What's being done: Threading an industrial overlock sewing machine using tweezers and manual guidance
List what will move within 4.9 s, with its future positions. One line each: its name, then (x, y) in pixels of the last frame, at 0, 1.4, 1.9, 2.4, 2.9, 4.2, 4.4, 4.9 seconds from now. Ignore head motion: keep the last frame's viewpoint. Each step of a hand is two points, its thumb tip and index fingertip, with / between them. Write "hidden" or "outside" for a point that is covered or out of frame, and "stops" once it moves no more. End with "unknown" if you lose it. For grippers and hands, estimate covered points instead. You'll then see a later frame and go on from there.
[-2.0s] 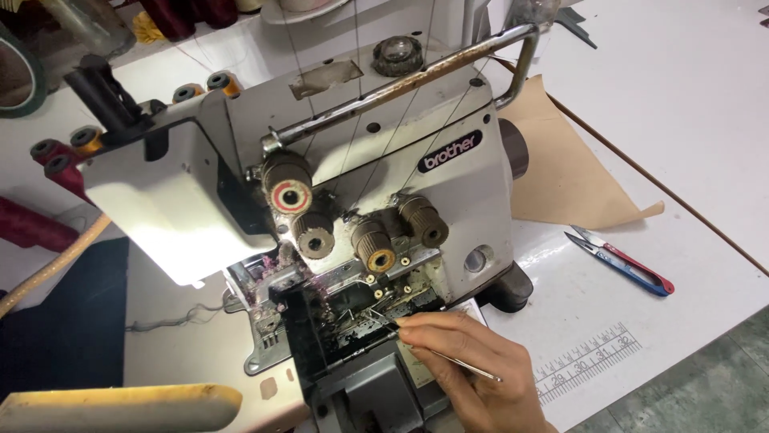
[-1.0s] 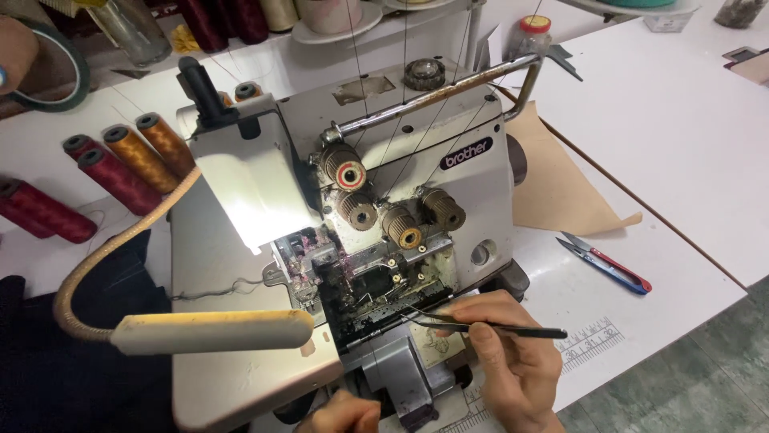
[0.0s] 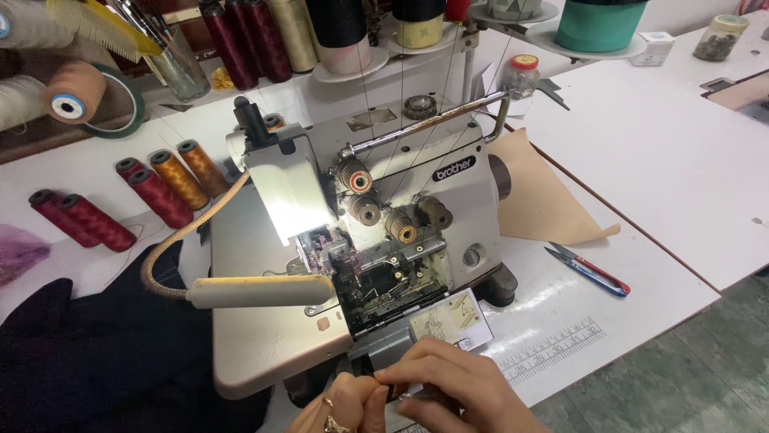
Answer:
metal tweezers: (427, 395) hidden (642, 181) (511, 320) (501, 336) (501, 327) (499, 340) (494, 343)
thin dark sewing thread: (382, 375) (369, 326) (378, 322) (400, 347) (398, 345) (392, 341) (391, 342) (400, 335)
left hand: (379, 381)/(377, 393) (385, 338)/(390, 356) (391, 333)/(401, 356) (384, 339)/(397, 358) (385, 336)/(397, 356) (375, 331)/(386, 355) stops
right hand: (399, 400)/(380, 373) (487, 149)/(482, 178) (619, 174)/(575, 207) (503, 323)/(484, 318) (489, 339)/(477, 332) (489, 330)/(476, 319) (479, 342)/(468, 335) (475, 348)/(464, 343)

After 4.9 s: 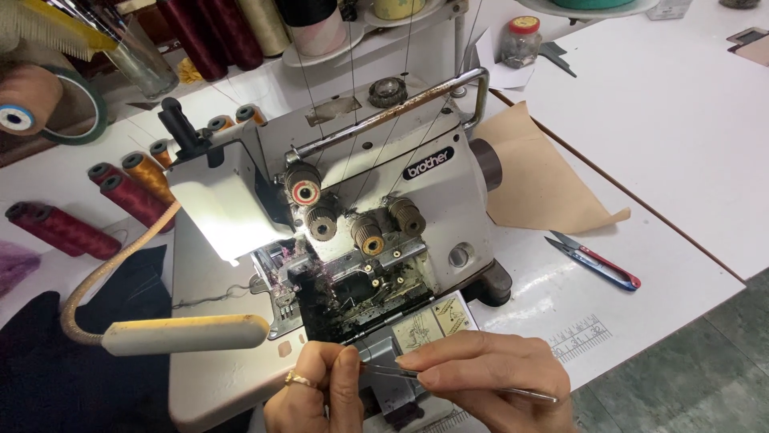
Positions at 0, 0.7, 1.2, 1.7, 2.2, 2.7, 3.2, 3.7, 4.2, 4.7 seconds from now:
metal tweezers: (460, 381) (455, 338) (451, 342) (453, 359) (440, 394) (462, 384) (413, 308) (392, 303) (386, 301) (383, 299)
gooseneck work lamp: (186, 334) (186, 334) (186, 334) (186, 334) (186, 334) (186, 334) (190, 334) (222, 334) (216, 341) (199, 349)
thin dark sewing thread: (362, 363) (360, 330) (363, 347) (353, 350) (349, 353) (352, 346) (334, 289) (327, 281) (329, 277) (329, 274)
left hand: (344, 352)/(358, 377) (307, 404)/(317, 372) (358, 353)/(364, 337) (339, 347)/(349, 366) (337, 345)/(343, 365) (334, 353)/(342, 343) (207, 339)/(210, 295) (250, 337)/(255, 306) (238, 350)/(208, 320) (200, 368)/(184, 322)
right hand: (438, 387)/(425, 382) (438, 338)/(425, 331) (443, 345)/(432, 333) (435, 361)/(431, 350) (418, 395)/(407, 386) (422, 370)/(413, 367) (392, 306)/(382, 295) (372, 294)/(362, 283) (371, 289)/(359, 281) (368, 290)/(359, 279)

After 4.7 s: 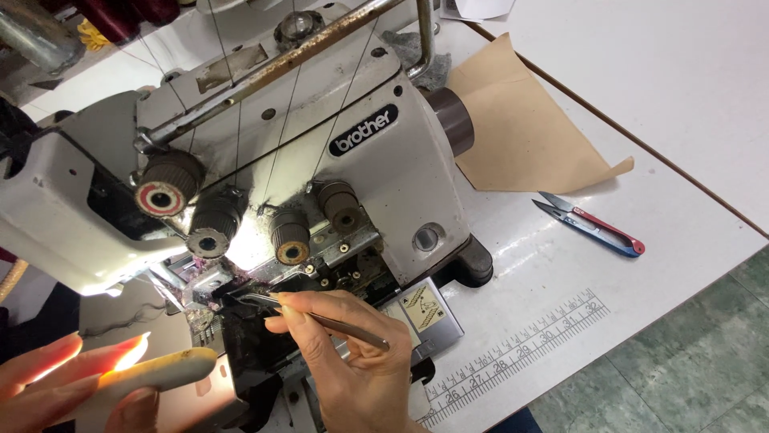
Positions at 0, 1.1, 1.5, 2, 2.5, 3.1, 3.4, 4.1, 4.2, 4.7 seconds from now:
metal tweezers: (315, 318) (309, 318) (305, 315) (308, 309) (303, 308) (319, 298) (317, 293) (304, 297) (304, 299) (297, 299)
gooseneck work lamp: (114, 385) (118, 384) (119, 383) (119, 384) (121, 383) (119, 383) (117, 382) (95, 398) stops
thin dark sewing thread: (236, 297) (231, 296) (227, 294) (223, 294) (223, 293) (232, 284) (225, 282) hidden hidden hidden
left hand: (115, 409)/(88, 358) (130, 403)/(90, 370) (114, 392)/(91, 354) (151, 405)/(103, 387) (151, 407)/(108, 384) (155, 383)/(107, 385) (130, 378)/(106, 364) outside/(79, 425) (73, 417)/(66, 395) (104, 335)/(119, 351)
right hand: (292, 309)/(282, 295) (284, 309)/(273, 295) (282, 307)/(270, 294) (286, 305)/(279, 288) (282, 300)/(268, 291) (302, 290)/(287, 281) (299, 287)/(288, 276) (288, 293)/(287, 275) (285, 293)/(284, 275) (263, 296)/(266, 271)

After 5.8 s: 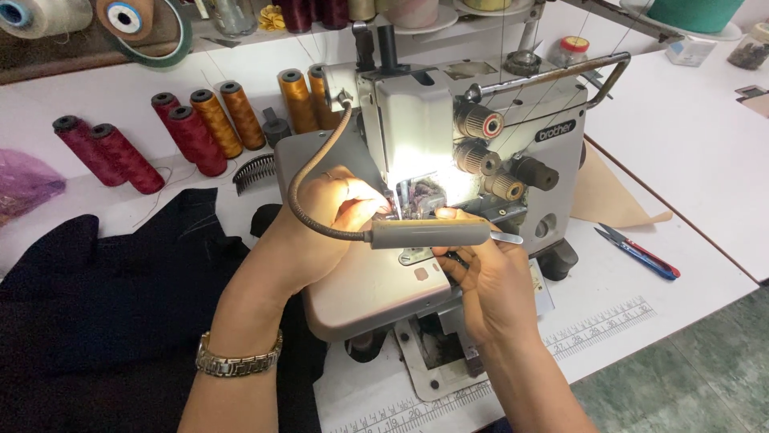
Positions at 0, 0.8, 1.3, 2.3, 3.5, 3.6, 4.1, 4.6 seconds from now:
metal tweezers: (469, 232) (473, 234) (478, 237) (484, 235) (540, 243) (536, 245) stops
thin dark sewing thread: hidden hidden hidden hidden (392, 219) (390, 220) (356, 219) (363, 218)
left hand: (382, 212)/(381, 217) (352, 219)/(365, 222) (347, 212)/(340, 228) (367, 210)/(370, 230) (387, 221)/(379, 223) (383, 221)/(375, 229) (335, 223)/(328, 216) (367, 227)/(357, 208)
right hand: (455, 219)/(444, 211) (465, 226)/(454, 213) (468, 228)/(461, 217) (475, 231)/(469, 216) (527, 245)/(523, 233) (520, 246)/(516, 233) stops

